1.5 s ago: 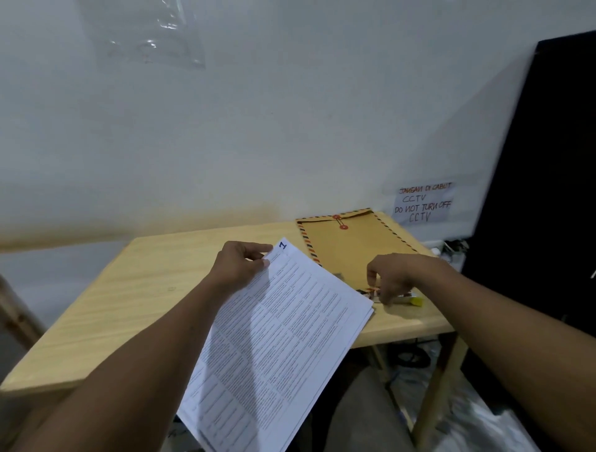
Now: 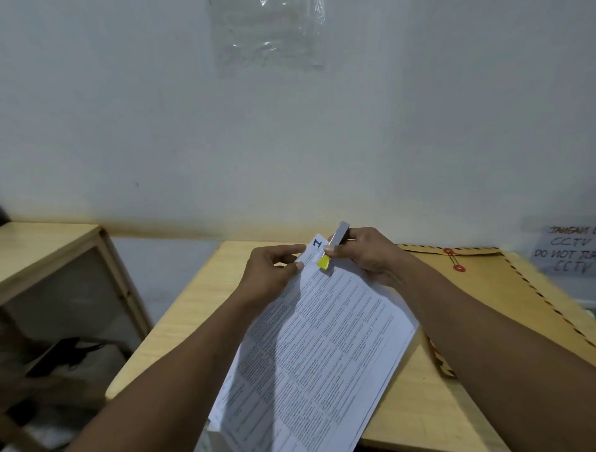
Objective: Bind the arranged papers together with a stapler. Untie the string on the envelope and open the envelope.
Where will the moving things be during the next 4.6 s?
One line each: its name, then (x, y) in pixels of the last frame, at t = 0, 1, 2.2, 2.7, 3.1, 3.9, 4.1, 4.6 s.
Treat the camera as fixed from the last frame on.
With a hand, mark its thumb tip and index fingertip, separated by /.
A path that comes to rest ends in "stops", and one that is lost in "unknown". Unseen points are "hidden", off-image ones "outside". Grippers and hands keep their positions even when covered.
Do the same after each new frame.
stack of white printed papers: (312, 354) (287, 301) (294, 296) stops
brown string-tie envelope with striped border: (508, 308) (508, 308) (471, 310) (459, 340) (459, 354) (464, 353) stops
left hand: (302, 262)/(308, 246) (245, 265)/(247, 254) (404, 270)/(400, 253) (414, 311)/(411, 308) (414, 280)/(409, 261) (412, 280)/(407, 269) (411, 280)/(406, 268) (411, 280)/(410, 263)
right hand: (324, 251)/(326, 250) (335, 246)/(331, 240) (454, 279)/(449, 269) (446, 313)/(440, 307) (439, 269)/(444, 263) (419, 252)/(416, 261) (450, 276)/(449, 284) (451, 248)/(447, 245)

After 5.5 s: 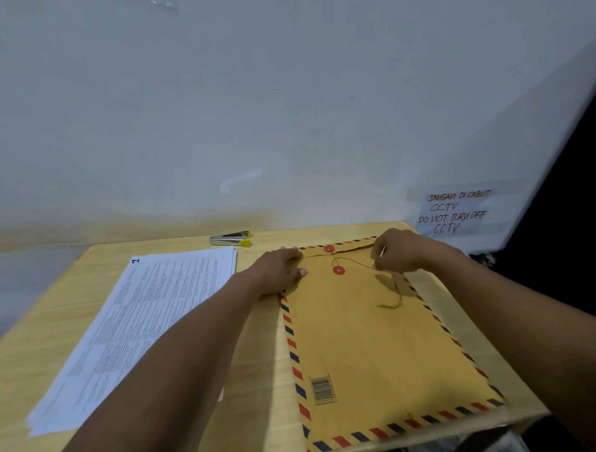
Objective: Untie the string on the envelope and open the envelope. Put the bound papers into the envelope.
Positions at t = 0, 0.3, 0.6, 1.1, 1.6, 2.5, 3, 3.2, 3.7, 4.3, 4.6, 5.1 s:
stack of white printed papers: (152, 322) (152, 322) (152, 322) (152, 322) (152, 322) (152, 322) (152, 322) (152, 322) (152, 322) (152, 322) (152, 322) (171, 344)
brown string-tie envelope with striped border: (368, 326) (366, 328) (366, 327) (369, 327) (365, 324) (314, 289) (327, 192) (255, 148) (88, 314) (59, 330) (47, 331) (38, 325)
left hand: (306, 269)/(301, 253) (306, 269)/(302, 253) (306, 268)/(303, 251) (307, 268)/(302, 251) (299, 255)/(298, 249) (308, 199)/(298, 187) (307, 74)/(287, 61) (242, 20)/(220, 7) (161, 273)/(142, 260) (127, 301)/(147, 286) (133, 319)/(136, 298) (156, 357)/(128, 293)
right hand: (379, 263)/(376, 263) (346, 257)/(346, 255) (349, 253)/(345, 252) (356, 282)/(359, 292) (367, 230)/(363, 218) (371, 174)/(365, 177) (399, 31)/(389, 27) (328, 14)/(319, 6) (192, 259)/(185, 248) (203, 311)/(203, 319) (213, 254)/(213, 255) (213, 293)/(221, 258)

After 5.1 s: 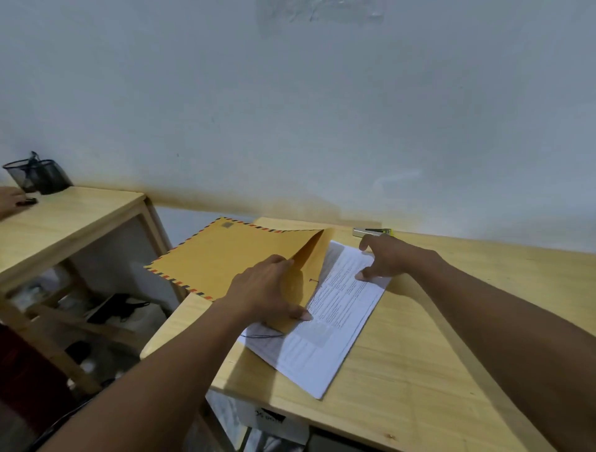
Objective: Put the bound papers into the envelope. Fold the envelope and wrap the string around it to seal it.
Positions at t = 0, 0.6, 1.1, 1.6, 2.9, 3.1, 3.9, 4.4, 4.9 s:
stack of white printed papers: (321, 310) (332, 327) (405, 301) (446, 265) (365, 277) (361, 275) (337, 270) hidden hidden
brown string-tie envelope with striped border: (242, 266) (239, 267) (239, 264) (244, 263) (259, 269) (257, 269) (272, 268) (289, 281) (293, 281)
left hand: (313, 316)/(293, 259) (310, 300)/(290, 252) (311, 298)/(291, 247) (317, 303)/(301, 249) (342, 329)/(327, 253) (339, 330)/(325, 251) (355, 314)/(333, 248) (379, 331)/(351, 289) (356, 316)/(335, 324)
right hand: (355, 278)/(363, 249) (403, 303)/(392, 283) (481, 284)/(458, 271) (525, 254)/(503, 240) (374, 275)/(361, 261) (392, 260)/(386, 251) (365, 266)/(373, 281) (385, 285)/(390, 292) (369, 266)/(371, 267)

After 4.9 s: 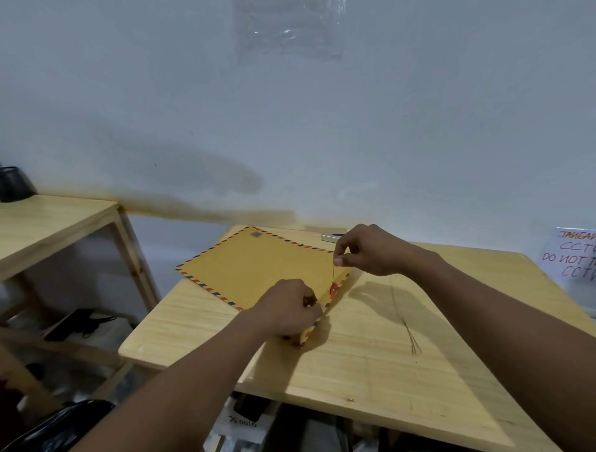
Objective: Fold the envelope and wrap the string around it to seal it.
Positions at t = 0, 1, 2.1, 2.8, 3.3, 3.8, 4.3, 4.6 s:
brown string-tie envelope with striped border: (268, 275) (258, 280) (259, 281) (259, 280) (259, 281) (259, 280) (263, 281) (257, 282)
left hand: (324, 304)/(305, 313) (277, 343)/(270, 297) (294, 311)/(262, 293) (294, 309)/(259, 288) (294, 312)/(266, 292) (298, 313)/(274, 294) (292, 324)/(273, 296) (287, 328)/(268, 297)
right hand: (334, 260)/(335, 261) (273, 292)/(276, 289) (272, 285)/(276, 282) (280, 280)/(284, 278) (289, 279)/(295, 277) (327, 301)/(326, 301) (306, 311)/(301, 312) (279, 292)/(277, 291)

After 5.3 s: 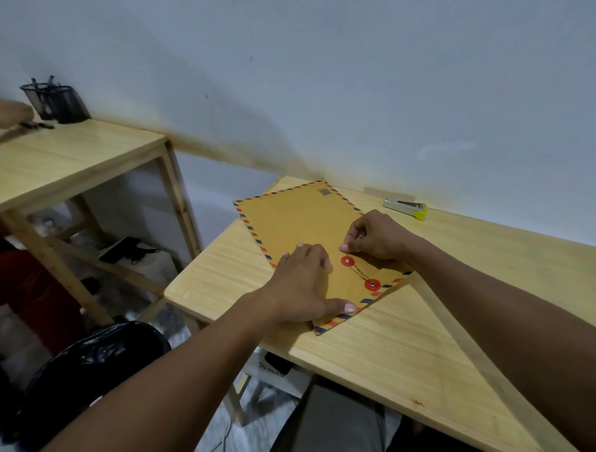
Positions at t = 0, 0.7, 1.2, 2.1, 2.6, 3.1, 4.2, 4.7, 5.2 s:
brown string-tie envelope with striped border: (315, 245) (315, 245) (314, 244) (318, 248) (321, 252) (336, 264) (595, 248) (532, 305) (527, 300)
left hand: (354, 303)/(328, 270) (372, 299)/(324, 259) (367, 300)/(326, 263) (355, 308)/(326, 270) (354, 317)/(341, 295) (315, 347)/(345, 326) (497, 158)/(499, 132) (472, 263)/(468, 256) (425, 218)/(419, 194)
right hand: (339, 247)/(345, 247) (335, 250)/(340, 249) (376, 264)/(372, 266) (358, 278)/(354, 280) (403, 311)/(391, 288) (414, 322)/(408, 318) outside (582, 275)/(574, 268) (494, 242)/(494, 228)

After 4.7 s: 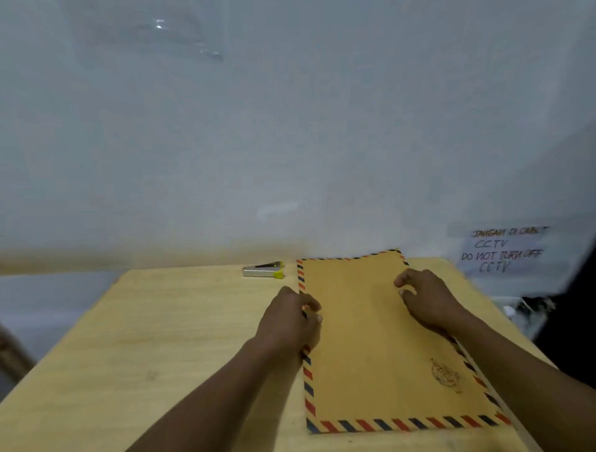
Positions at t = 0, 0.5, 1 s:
left hand: (320, 313)/(318, 304) (274, 279)/(265, 256) (252, 278)/(249, 267)
right hand: (403, 290)/(396, 286) (332, 286)/(331, 270) (318, 297)/(318, 282)

